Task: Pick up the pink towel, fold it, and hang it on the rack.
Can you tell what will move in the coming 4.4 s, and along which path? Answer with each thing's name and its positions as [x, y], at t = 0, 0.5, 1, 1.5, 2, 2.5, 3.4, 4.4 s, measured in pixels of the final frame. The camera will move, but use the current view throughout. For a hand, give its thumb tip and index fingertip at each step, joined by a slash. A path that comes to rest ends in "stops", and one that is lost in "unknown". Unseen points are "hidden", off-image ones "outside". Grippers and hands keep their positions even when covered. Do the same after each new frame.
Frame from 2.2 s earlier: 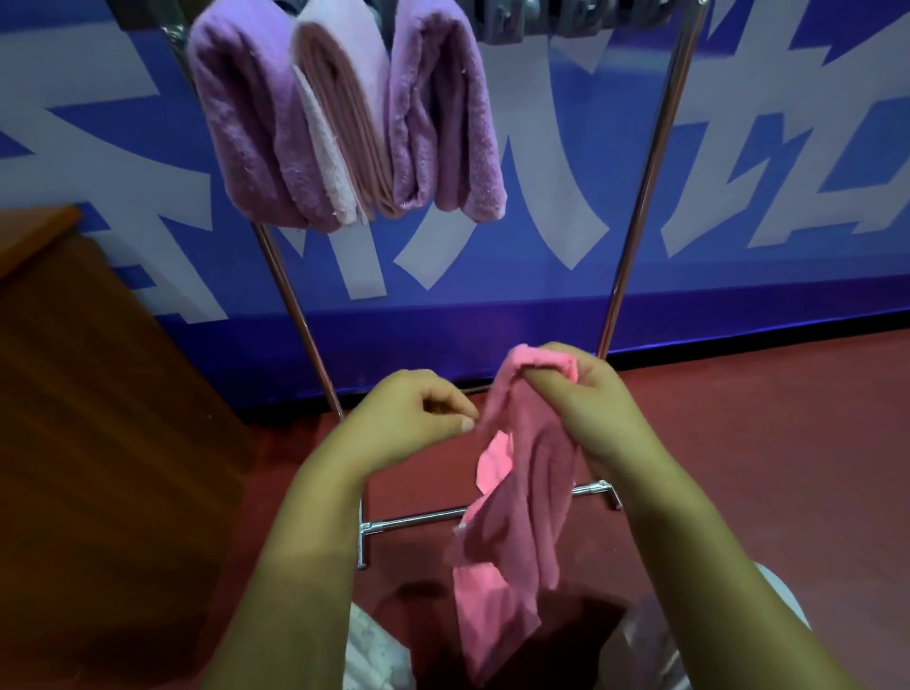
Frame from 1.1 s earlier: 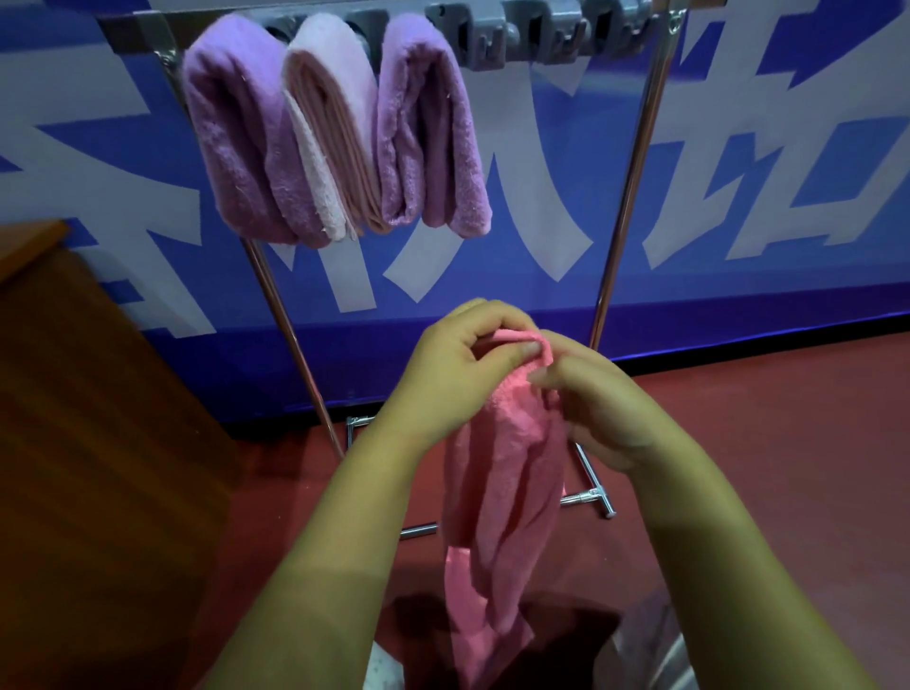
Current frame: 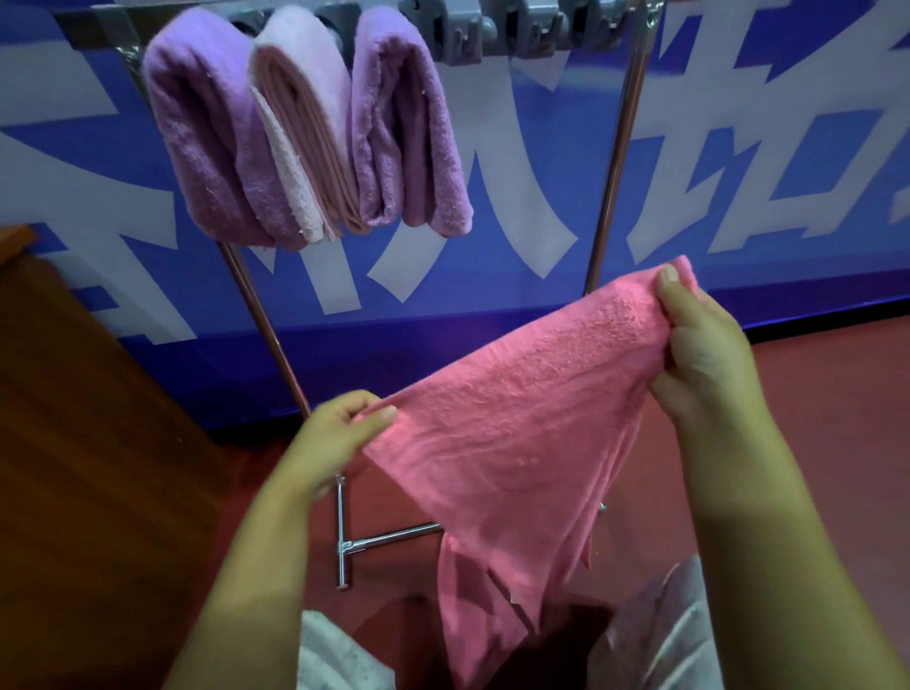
pink towel with woven band: [526, 427] [465, 436] [491, 462] [495, 495] [489, 452] [493, 430] [439, 453] [455, 428]
left hand: [401, 419]/[397, 424] [308, 318]/[318, 307] [467, 400]/[489, 341] [506, 334]/[511, 341] [461, 423]/[458, 411] [384, 332]/[372, 322] [350, 294]/[327, 268] [436, 268]/[469, 252]
right hand: [658, 265]/[645, 262] [626, 288]/[631, 317] [486, 309]/[480, 323] [493, 289]/[486, 345] [517, 329]/[501, 324] [561, 270]/[550, 273] [513, 241]/[520, 268] [443, 296]/[428, 283]

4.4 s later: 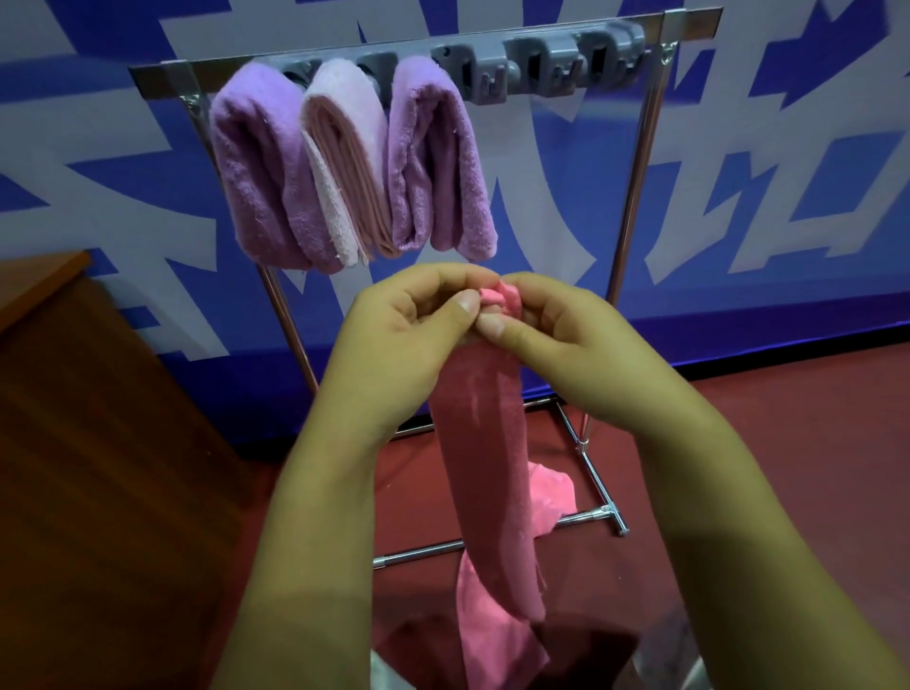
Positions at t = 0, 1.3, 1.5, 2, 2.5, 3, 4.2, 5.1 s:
pink towel with woven band: [488, 441] [509, 507] [513, 457] [494, 464] [530, 444] [492, 375] [540, 397] [549, 349]
left hand: [470, 293]/[502, 279] [498, 380]/[527, 389] [491, 376]/[519, 372] [483, 351]/[494, 347] [492, 377]/[501, 364] [489, 328]/[486, 304] [506, 253]/[514, 229] [544, 278]/[497, 217]
right hand: [476, 318]/[462, 306] [551, 364]/[545, 368] [562, 355]/[531, 418] [506, 380]/[478, 392] [517, 330]/[487, 350] [507, 300]/[509, 277] [555, 269]/[550, 246] [537, 205]/[532, 189]

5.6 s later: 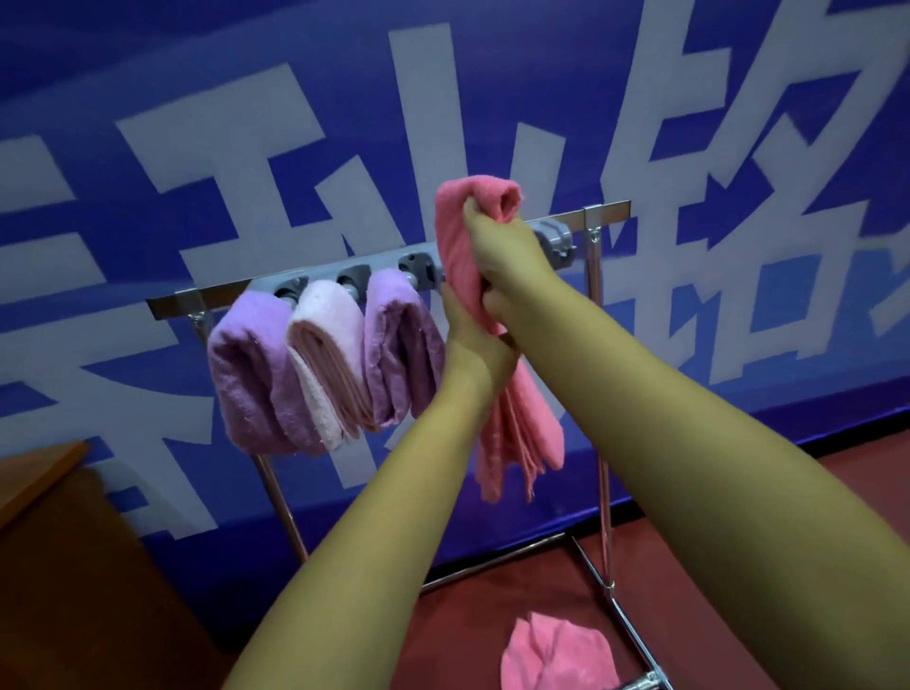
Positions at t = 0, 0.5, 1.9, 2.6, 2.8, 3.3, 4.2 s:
pink towel with woven band: [505, 370] [456, 274] [468, 342] [463, 321] [463, 316] [461, 310] [473, 352]
right hand: [460, 213]/[453, 209] [494, 158]/[470, 180] [465, 308]/[461, 264] [476, 356]/[491, 334] [483, 344]/[497, 321] [490, 341]/[489, 351] [514, 535]/[536, 528]

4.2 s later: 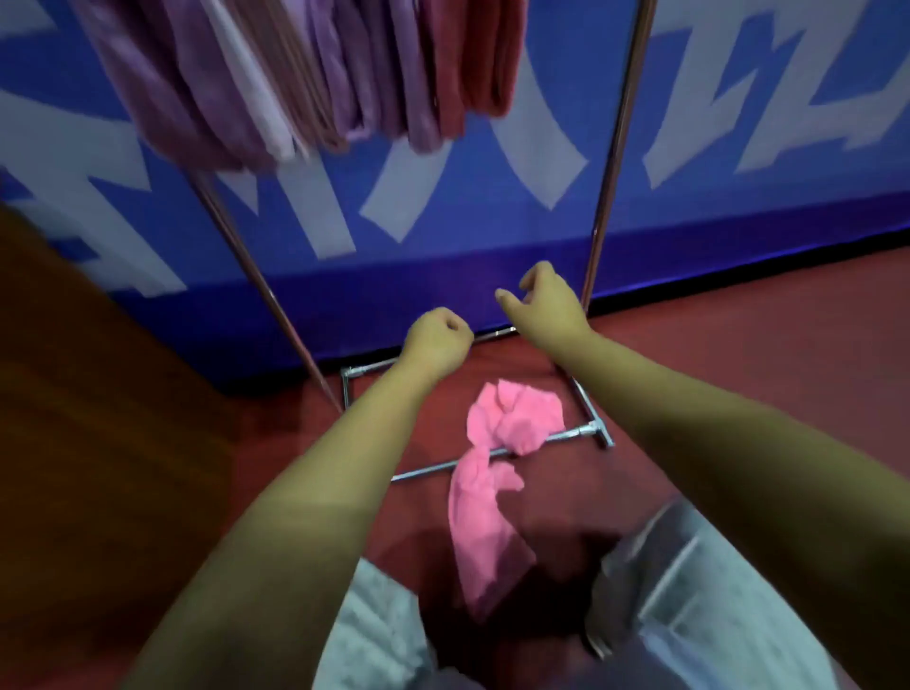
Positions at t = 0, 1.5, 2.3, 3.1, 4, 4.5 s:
pink towel with white tag: [483, 529] [490, 524] [482, 444] [473, 365] [490, 334] [487, 303]
left hand: [466, 332]/[470, 337] [479, 509]/[478, 506] [480, 431]/[476, 417] [467, 249]/[503, 227] [389, 279]/[417, 262] [254, 236]/[265, 232]
right hand: [498, 291]/[522, 288] [509, 496]/[510, 500] [485, 417]/[476, 437] [479, 257]/[532, 158] [500, 165]/[488, 149] [630, 156]/[667, 144]

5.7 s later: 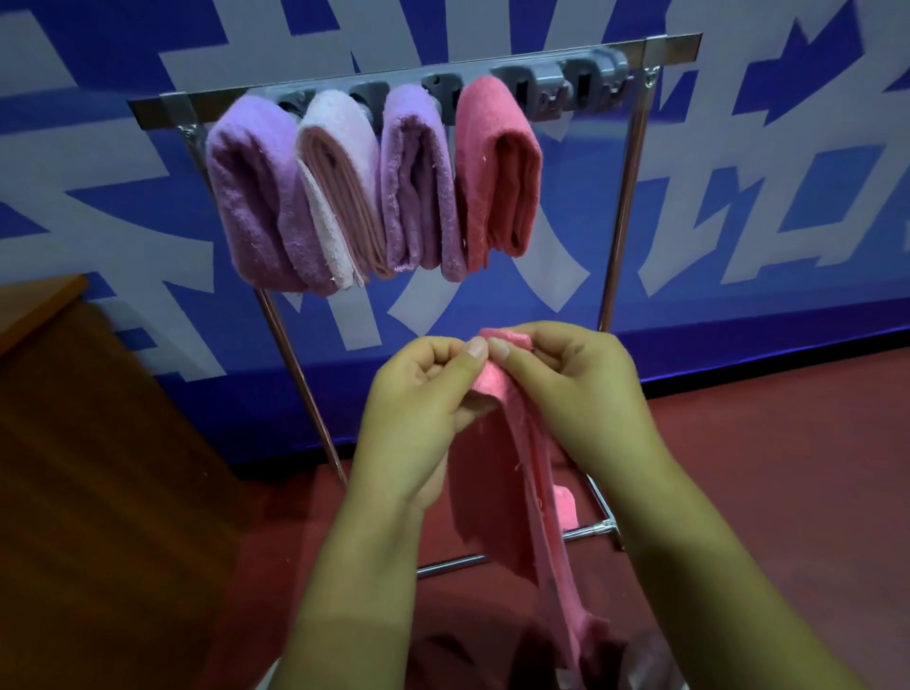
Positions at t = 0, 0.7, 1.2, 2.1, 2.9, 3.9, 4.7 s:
pink towel with white tag: [512, 484] [479, 500] [511, 455] [479, 415] [504, 480] [494, 478] [496, 428]
left hand: [480, 346]/[489, 361] [460, 343]/[482, 339] [468, 454]/[462, 436] [384, 306]/[398, 288] [417, 330]/[418, 344] [472, 328]/[505, 320] [448, 294]/[442, 284]
right hand: [491, 343]/[479, 335] [491, 358]/[463, 323] [532, 305]/[518, 308] [594, 269]/[572, 271] [533, 314]/[549, 342] [487, 332]/[480, 323] [515, 286]/[523, 272]

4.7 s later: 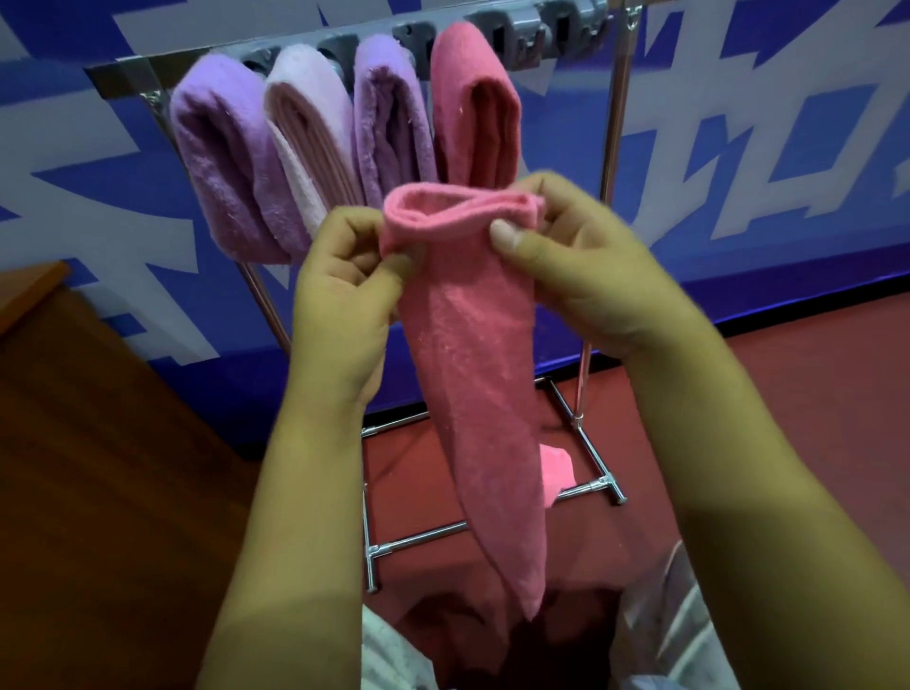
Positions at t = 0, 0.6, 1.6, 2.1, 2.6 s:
pink towel with white tag: [481, 377] [452, 391] [520, 372] [519, 473] [505, 397]
left hand: [427, 248]/[418, 234] [409, 304]/[392, 245] [536, 540]/[542, 508] [487, 452]/[509, 424] [513, 330]/[529, 307]
right hand: [492, 233]/[499, 219] [409, 248]/[389, 223] [508, 124]/[493, 134] [561, 319]/[553, 332] [592, 265]/[537, 330]

